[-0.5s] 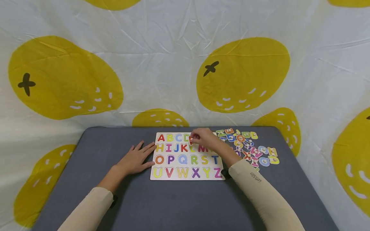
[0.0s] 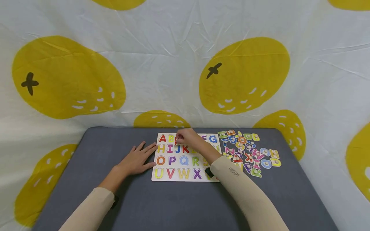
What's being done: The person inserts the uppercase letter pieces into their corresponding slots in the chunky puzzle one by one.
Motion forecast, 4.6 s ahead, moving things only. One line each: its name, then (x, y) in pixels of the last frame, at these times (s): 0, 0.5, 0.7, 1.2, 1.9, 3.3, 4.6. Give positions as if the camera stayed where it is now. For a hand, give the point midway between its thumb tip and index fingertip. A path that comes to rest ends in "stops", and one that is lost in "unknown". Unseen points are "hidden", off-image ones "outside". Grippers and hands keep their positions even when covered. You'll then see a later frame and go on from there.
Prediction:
red letter A piece: (177, 141) (164, 139) stops
right hand: (180, 142) (168, 139) (167, 139) (165, 139) (172, 136) (234, 139) (260, 136)

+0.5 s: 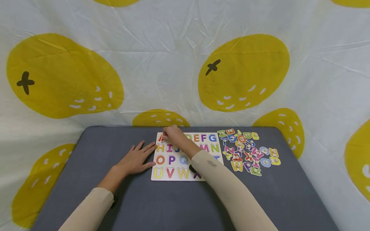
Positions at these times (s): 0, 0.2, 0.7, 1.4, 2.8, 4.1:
right hand: (167, 138) (166, 138) (164, 138) (171, 135) (233, 138) (259, 135)

